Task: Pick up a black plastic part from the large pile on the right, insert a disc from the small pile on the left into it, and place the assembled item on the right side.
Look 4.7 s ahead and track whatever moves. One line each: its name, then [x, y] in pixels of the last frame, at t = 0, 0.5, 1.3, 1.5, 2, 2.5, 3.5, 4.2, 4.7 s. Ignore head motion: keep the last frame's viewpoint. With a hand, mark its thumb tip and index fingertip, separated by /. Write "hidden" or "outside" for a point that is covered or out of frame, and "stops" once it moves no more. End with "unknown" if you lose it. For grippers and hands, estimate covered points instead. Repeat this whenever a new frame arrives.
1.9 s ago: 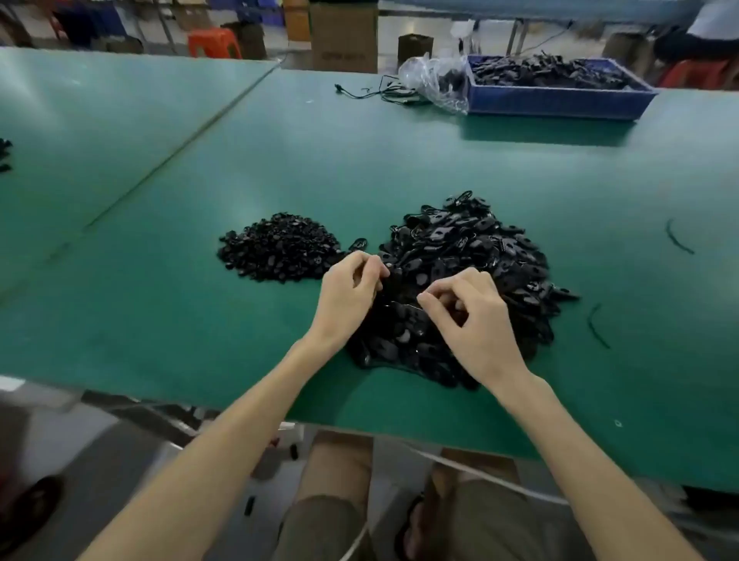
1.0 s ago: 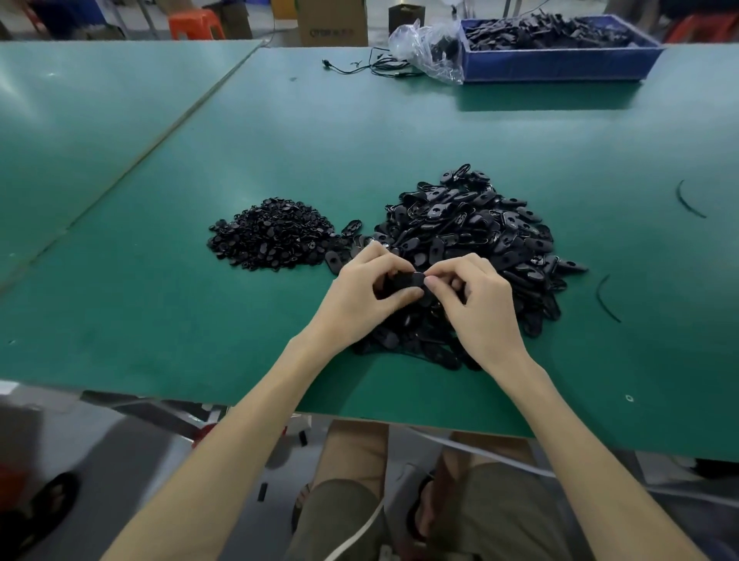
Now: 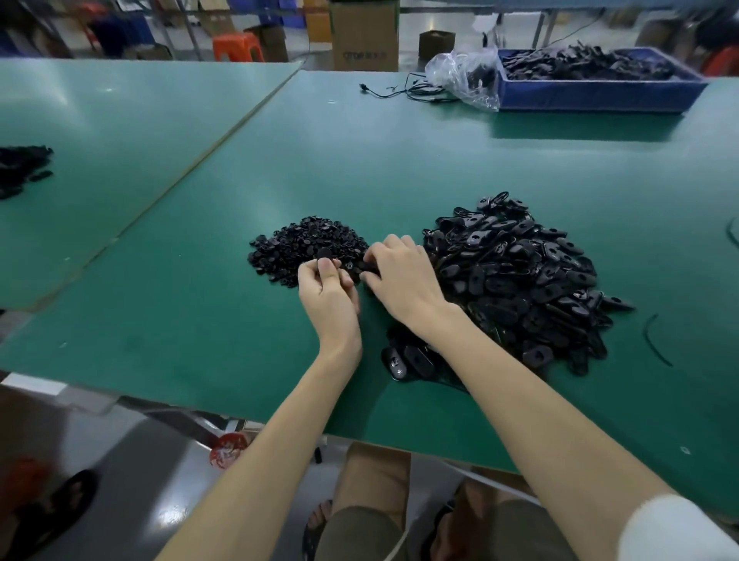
black oval plastic part: [326, 256] [339, 252] [422, 269] [429, 267] [432, 271] [440, 273] [446, 279] stops
left hand: [323, 263]/[337, 270] [336, 261]/[349, 267] [413, 272]/[422, 286] [419, 269]/[428, 284] [417, 282]/[437, 273] [422, 278]/[427, 281] [436, 286]/[443, 283] [431, 279]/[433, 283] [432, 283]/[436, 283]
right hand: [362, 265]/[369, 255] [364, 259]/[368, 256] [454, 279]/[460, 270] [452, 277]/[455, 257] [460, 268]/[458, 258] [458, 276]/[458, 272] [453, 280]/[454, 276] [450, 288]/[440, 279] [448, 286]/[447, 279]

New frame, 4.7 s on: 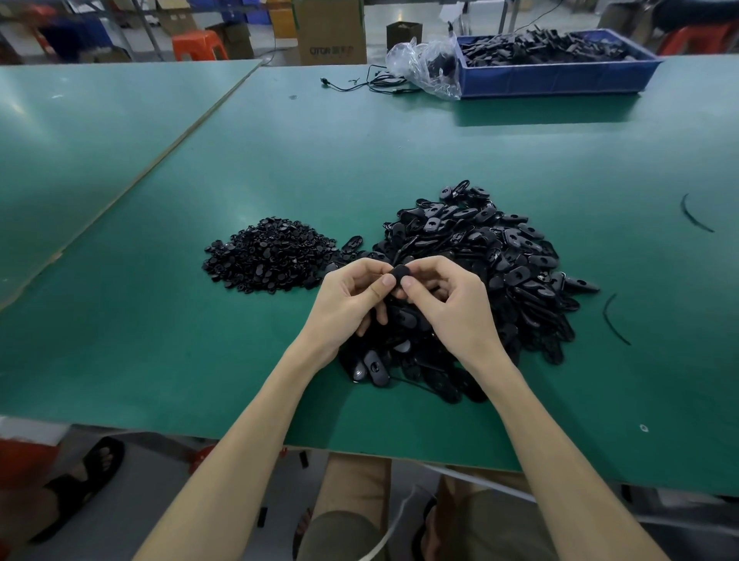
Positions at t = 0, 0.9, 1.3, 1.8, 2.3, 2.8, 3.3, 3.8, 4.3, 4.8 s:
black oval plastic part: [400, 274] [403, 275] [404, 277] [403, 278] [402, 282] [401, 284] [401, 277] [426, 228] [509, 224] [625, 258]
left hand: [390, 279]/[395, 278] [391, 281]/[395, 282] [396, 283]/[403, 284] [395, 285]/[398, 286] [393, 290]/[398, 287] [394, 290]/[396, 290] [392, 285]/[396, 282] [386, 273]/[396, 274] [520, 354]/[500, 321] [496, 319]/[483, 309]
right hand: [406, 281]/[404, 274] [406, 280]/[411, 283] [405, 283]/[412, 288] [406, 284]/[411, 290] [408, 283]/[412, 294] [407, 284]/[413, 296] [406, 281]/[408, 288] [440, 228]/[439, 236] [515, 230]/[509, 236] [644, 258]/[641, 260]

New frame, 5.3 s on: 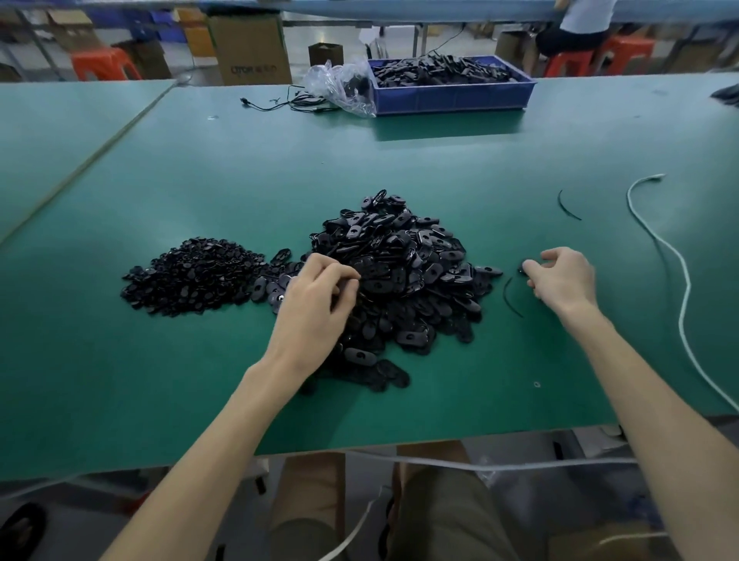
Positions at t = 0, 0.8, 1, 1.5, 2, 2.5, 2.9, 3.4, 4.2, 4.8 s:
black oval plastic part: hidden hidden hidden [355, 281] [358, 273] [358, 271] [359, 264] [359, 261] [360, 270] [357, 274]
small black disc: hidden hidden hidden [257, 268] [260, 259] [263, 259] [342, 254] [353, 266] hidden hidden
left hand: [354, 281]/[355, 278] [249, 279]/[252, 278] [248, 275]/[254, 275] [250, 269]/[257, 264] [258, 265]/[259, 256] [259, 264]/[261, 254] [335, 261]/[332, 245] [351, 275]/[344, 252] [355, 276]/[354, 255] [350, 275]/[353, 259]
right hand: [532, 265]/[540, 260] [361, 300]/[366, 281] [356, 293]/[363, 275] [366, 274]/[360, 275] [370, 266]/[363, 266] [372, 268]/[365, 262] [371, 273]/[367, 254] [364, 272]/[366, 255] [366, 276]/[360, 259] [363, 276]/[360, 264]

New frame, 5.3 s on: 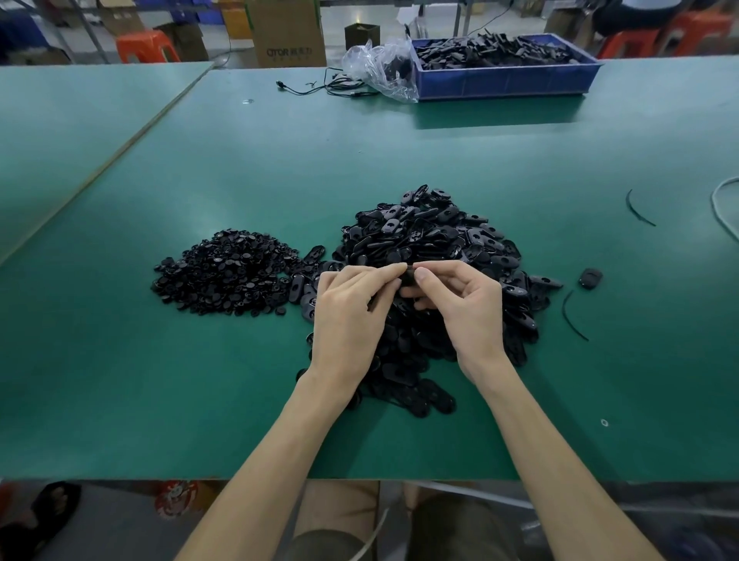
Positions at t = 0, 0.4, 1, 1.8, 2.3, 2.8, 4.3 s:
black oval plastic part: [408, 278] [403, 282] [399, 280] [402, 280] [401, 279] [404, 275] [212, 237]
left hand: [396, 281]/[399, 264] [394, 285]/[395, 266] [400, 288]/[398, 279] [393, 282]/[397, 278] [388, 278]/[394, 265] [390, 279]/[393, 263] [224, 246]/[222, 252]
right hand: [418, 272]/[415, 267] [411, 279]/[409, 272] [413, 277]/[408, 268] [413, 275]/[413, 270] [413, 273]/[414, 268] [412, 276]/[412, 267] [280, 275]/[287, 258]

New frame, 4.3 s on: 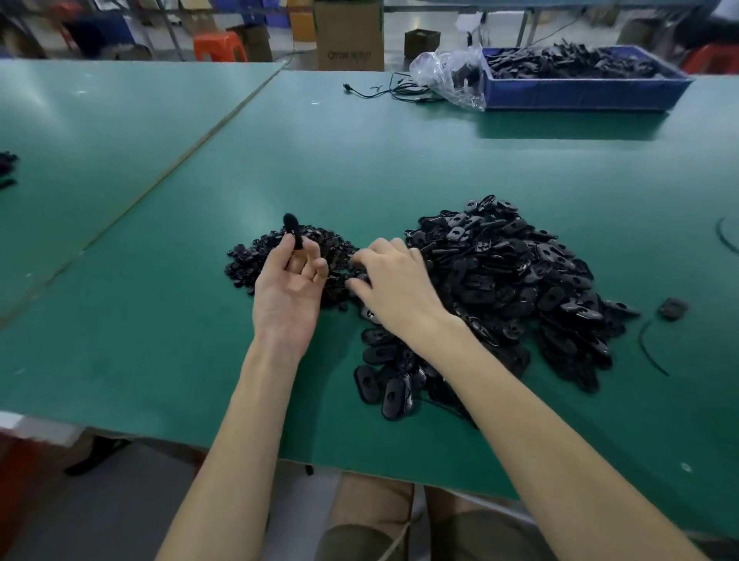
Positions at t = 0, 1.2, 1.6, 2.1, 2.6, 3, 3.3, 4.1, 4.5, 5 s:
black oval plastic part: [292, 229] [392, 262] [409, 274] [414, 279] [416, 278] [417, 280] [420, 281] [419, 285] [418, 285] [415, 271]
small black disc: hidden [405, 256] [432, 269] [424, 275] hidden hidden hidden hidden hidden hidden
left hand: [301, 239]/[299, 244] [384, 269]/[384, 262] [400, 281]/[403, 272] [407, 286]/[413, 269] [405, 283]/[411, 270] [407, 287]/[413, 271] [412, 293]/[416, 277] [417, 294]/[417, 283] [416, 294]/[416, 281] [402, 282]/[407, 276]
right hand: [347, 272]/[353, 256] [406, 258]/[416, 257] [449, 278]/[443, 269] [428, 287]/[431, 273] [431, 287]/[432, 271] [438, 283]/[433, 272] [436, 282]/[438, 274] [429, 286]/[429, 278] [429, 289]/[428, 285] [429, 292]/[412, 272]

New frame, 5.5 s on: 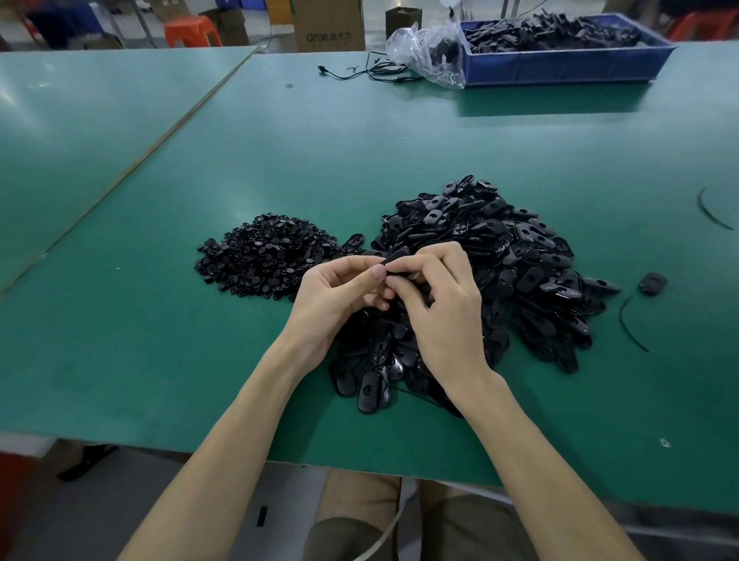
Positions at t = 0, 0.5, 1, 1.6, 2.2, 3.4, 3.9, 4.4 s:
black oval plastic part: [394, 263] [395, 266] [395, 271] [387, 262] [393, 276] [393, 274] [401, 276] [618, 264]
left hand: [380, 272]/[388, 269] [386, 277]/[388, 272] [388, 280]/[392, 275] [379, 269]/[383, 272] [390, 281]/[390, 284] [387, 282]/[392, 281] [391, 284]/[392, 280] [371, 268]/[383, 272]
right hand: [397, 276]/[396, 269] [408, 269]/[404, 261] [404, 274]/[402, 272] [402, 282]/[384, 257] [407, 273]/[401, 262] [403, 276]/[402, 269] [406, 281]/[396, 262] [622, 263]/[627, 258]

